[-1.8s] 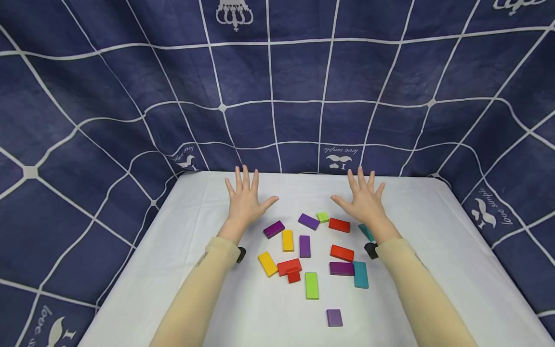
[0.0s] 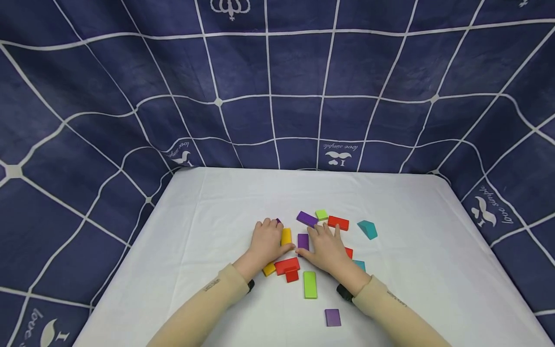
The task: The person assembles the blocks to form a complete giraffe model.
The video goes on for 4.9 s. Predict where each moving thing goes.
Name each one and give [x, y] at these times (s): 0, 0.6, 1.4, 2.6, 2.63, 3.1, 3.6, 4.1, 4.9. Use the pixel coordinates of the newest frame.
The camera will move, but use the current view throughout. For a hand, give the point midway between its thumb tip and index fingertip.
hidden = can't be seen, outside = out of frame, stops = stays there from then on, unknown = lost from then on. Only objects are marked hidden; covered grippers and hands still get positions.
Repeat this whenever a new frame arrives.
yellow rectangular block: [286, 237] [287, 235] [289, 237] [296, 241] stops
violet rectangular block: [303, 243] [303, 243] [310, 251] [297, 253] stops
left hand: [284, 240] [281, 239] [284, 240] [290, 242] [290, 243] [290, 246] [292, 253] stops
right hand: [299, 242] [300, 249] [311, 256] [300, 257] [300, 257] [298, 252] [299, 255] [299, 255] [299, 260]

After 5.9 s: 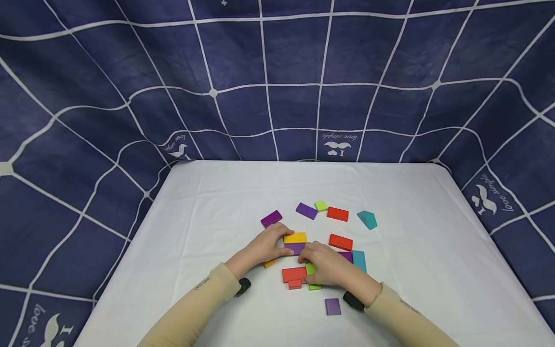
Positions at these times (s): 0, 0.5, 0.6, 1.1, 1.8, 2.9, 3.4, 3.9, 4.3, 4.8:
lime green rectangular block: [311, 275] [313, 276] [313, 276] [319, 249] [318, 242] [319, 255] stops
red rectangular block: [341, 242] [341, 242] [341, 242] [341, 242] [341, 242] [341, 242] [341, 244] [341, 245] [343, 244] [318, 241]
left hand: [291, 245] [292, 245] [291, 245] [291, 247] [292, 250] [292, 255] stops
right hand: [298, 278] [303, 284] [303, 284] [310, 256] [313, 246] [316, 259] [315, 254] [339, 244] [341, 247] [316, 245]

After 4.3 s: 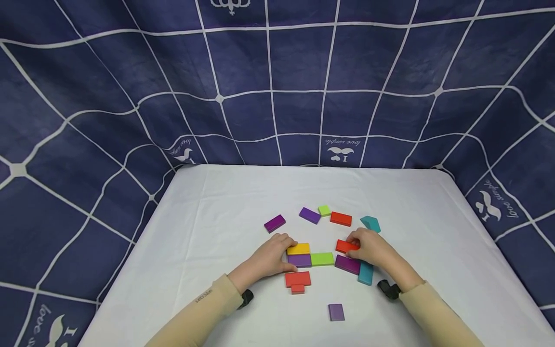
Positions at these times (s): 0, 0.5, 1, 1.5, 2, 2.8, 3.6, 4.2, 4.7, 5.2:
red rectangular block: [347, 248] [322, 244] [320, 246] stops
left hand: [295, 261] [296, 260] [296, 260] [296, 261] [296, 260] [285, 250] [292, 291] [299, 298] [294, 292] [294, 289]
right hand: [344, 252] [319, 249] [316, 258] stops

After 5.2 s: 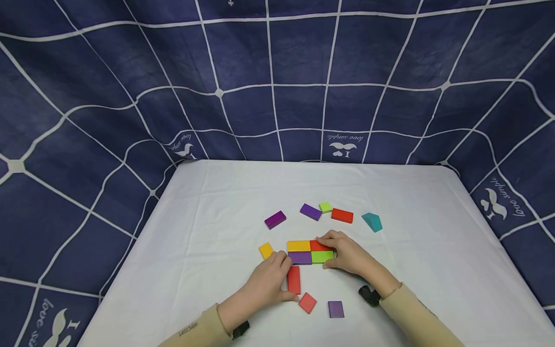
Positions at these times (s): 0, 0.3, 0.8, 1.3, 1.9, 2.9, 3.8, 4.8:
small coral red square block: [307, 303] [307, 303] [307, 303] [306, 305] [298, 310] [296, 300] stops
left hand: [294, 287] [297, 280] [297, 279] [309, 305] [300, 317] [300, 300] unknown

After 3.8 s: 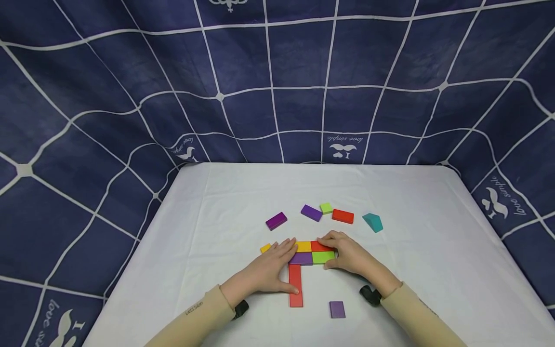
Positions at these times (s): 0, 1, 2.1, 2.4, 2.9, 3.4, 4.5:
dark purple rectangular block: hidden [340, 254] [350, 268] [345, 277] [338, 281] [333, 278] [331, 276]
right hand: [317, 256] [321, 254] [346, 274] [340, 281] [337, 286] [331, 285] [327, 280]

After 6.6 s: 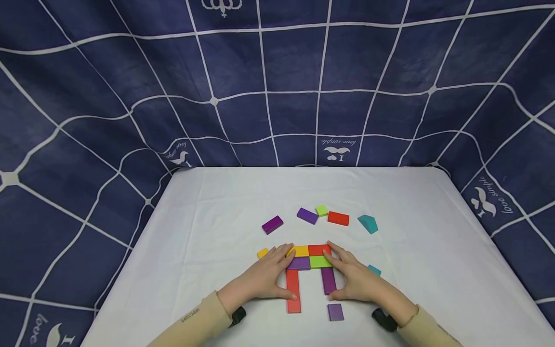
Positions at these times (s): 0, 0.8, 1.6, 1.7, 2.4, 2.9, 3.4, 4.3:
small purple square block: [336, 312] [335, 311] [334, 304] stops
teal rectangular block: [375, 271] [375, 271] [375, 271] [375, 271] [375, 271] [375, 271] [372, 278] [344, 246]
right hand: [321, 278] [334, 315] [333, 312] [333, 312] [329, 306] [333, 300] [366, 283] [341, 249]

